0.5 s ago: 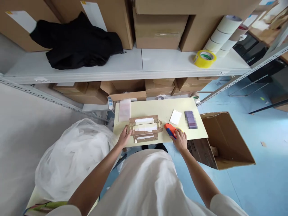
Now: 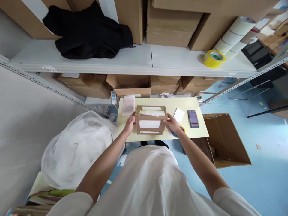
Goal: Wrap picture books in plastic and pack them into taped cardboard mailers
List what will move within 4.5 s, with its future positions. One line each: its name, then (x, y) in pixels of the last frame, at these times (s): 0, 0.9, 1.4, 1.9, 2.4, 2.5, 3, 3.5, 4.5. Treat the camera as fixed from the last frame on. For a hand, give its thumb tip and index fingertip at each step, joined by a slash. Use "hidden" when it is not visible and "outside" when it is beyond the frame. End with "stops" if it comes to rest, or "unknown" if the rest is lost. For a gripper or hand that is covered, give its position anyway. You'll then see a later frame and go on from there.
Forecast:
small cardboard mailer box with white labels: (151, 120) (151, 120) (154, 119) (154, 117) (154, 121) (154, 119) (154, 117) (154, 115) (156, 120)
pink plastic-wrapped picture books: (129, 105) (129, 105) (129, 105) (129, 105) (129, 105) (129, 105) (129, 105) (129, 104) (161, 114)
left hand: (134, 116)/(136, 113) (143, 134)/(139, 123) (140, 119)/(139, 119) (139, 117)/(135, 106) (145, 128)/(140, 113) (145, 131)/(139, 113) (130, 115)/(128, 111) (129, 111)/(122, 109) (147, 113)/(149, 109)
right hand: (163, 120)/(164, 114) (164, 136)/(163, 129) (169, 117)/(169, 118) (168, 121)/(163, 119) (163, 130)/(166, 116) (162, 130)/(167, 113) unknown

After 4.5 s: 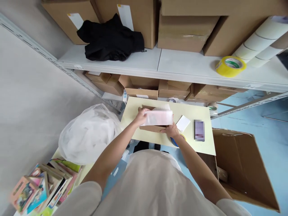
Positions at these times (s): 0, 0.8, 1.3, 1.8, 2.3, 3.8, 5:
blue and orange tape dispenser: (176, 140) (176, 140) (176, 140) (176, 140) (176, 140) (175, 135) (158, 117)
pink plastic-wrapped picture books: (158, 117) (148, 118) (148, 118) (148, 118) (148, 118) hidden hidden
left hand: (146, 114)/(150, 111) (139, 124)/(133, 112) (140, 133)/(143, 118) (140, 122)/(141, 116) (141, 122)/(140, 115) (149, 128)/(150, 115) (148, 114)/(148, 112)
right hand: (161, 130)/(172, 114) (171, 124)/(181, 116) (169, 134)/(164, 120) (166, 125)/(164, 120) (163, 124)/(162, 116) (171, 138)/(173, 137) (161, 112)/(168, 117)

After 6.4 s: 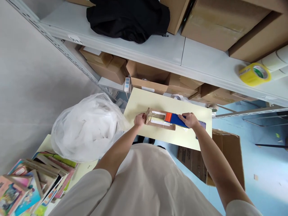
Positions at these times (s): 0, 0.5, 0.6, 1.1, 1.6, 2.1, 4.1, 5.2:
small cardboard mailer box with white labels: (160, 120) (161, 121) (160, 121) (157, 120) (155, 119) (153, 120) (155, 116) (150, 115)
blue and orange tape dispenser: (177, 119) (178, 121) (179, 121) (188, 126) (183, 123) (186, 127) (183, 134) (184, 127)
left hand: (146, 116)/(145, 115) (154, 130)/(160, 111) (155, 128)/(161, 111) (153, 127)/(158, 111) (172, 132)/(176, 115) (169, 136)/(173, 123) (147, 113)/(146, 108) (164, 121)/(163, 106)
right hand: (179, 116)/(184, 122) (178, 116)/(182, 122) (178, 116)/(182, 123) (189, 122)/(192, 128) (183, 120)/(185, 126) (182, 123)/(187, 127) (164, 120)/(166, 117) (183, 133)/(183, 134)

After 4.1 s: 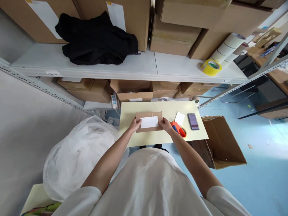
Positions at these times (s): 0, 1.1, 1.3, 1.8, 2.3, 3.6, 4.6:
blue and orange tape dispenser: (179, 129) (177, 122) (180, 118) (180, 120) (179, 123) (167, 136) (162, 137)
left hand: (142, 121)/(139, 117) (159, 123)/(154, 110) (169, 113)/(164, 109) (179, 112)/(176, 114) (176, 108)/(175, 115) (159, 118)/(157, 119) (154, 123)/(153, 120)
right hand: (159, 122)/(159, 119) (179, 128)/(179, 129) (182, 122)/(181, 126) (182, 124)/(181, 127) (181, 127)/(179, 130) (168, 134)/(165, 139) (164, 135)/(159, 134)

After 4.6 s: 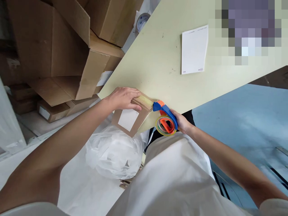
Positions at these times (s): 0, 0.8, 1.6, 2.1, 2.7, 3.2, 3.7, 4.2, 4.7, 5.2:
small cardboard mailer box with white labels: (133, 113) (120, 102) (122, 103) (118, 103) (122, 103) (123, 98) (121, 97) (122, 99) (121, 99) (117, 97)
blue and orange tape dispenser: (165, 118) (150, 75) (164, 123) (152, 77) (172, 109) (150, 73) (151, 75) (169, 118) (155, 79) hidden
left hand: (141, 108)/(142, 97) (136, 81)/(124, 58) (132, 77)/(117, 57) (135, 102)/(113, 83) (136, 99)/(116, 82) (136, 103)/(115, 90) (138, 94)/(116, 69) (138, 94)/(116, 68) (129, 108)/(104, 98) (138, 108)/(116, 82)
right hand: (170, 110)/(162, 111) (151, 85)/(154, 61) (170, 135)/(164, 114) (161, 85)/(149, 67) (179, 118)/(172, 96) (157, 84)/(150, 61) (158, 85)/(150, 63) (175, 127)/(169, 107) (163, 90)/(154, 69) unknown

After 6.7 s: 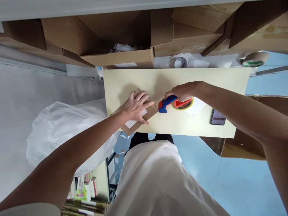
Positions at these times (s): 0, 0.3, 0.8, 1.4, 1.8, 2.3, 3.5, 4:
small cardboard mailer box with white labels: (135, 114) (136, 114) (133, 112) (138, 119) (139, 116) (140, 115) (153, 121) (156, 118)
blue and orange tape dispenser: (176, 103) (176, 112) (183, 110) (215, 76) hidden hidden hidden hidden
left hand: (148, 122)/(153, 102) (148, 122)/(154, 102) (142, 126)/(131, 105) (135, 133)/(142, 109) (127, 118)/(114, 105) (127, 121)/(122, 111) (136, 122)/(132, 127) (141, 118)/(134, 108)
right hand: (170, 97)/(167, 95) (177, 114)/(169, 108) (195, 125)/(191, 107) (229, 140)/(248, 110) unknown

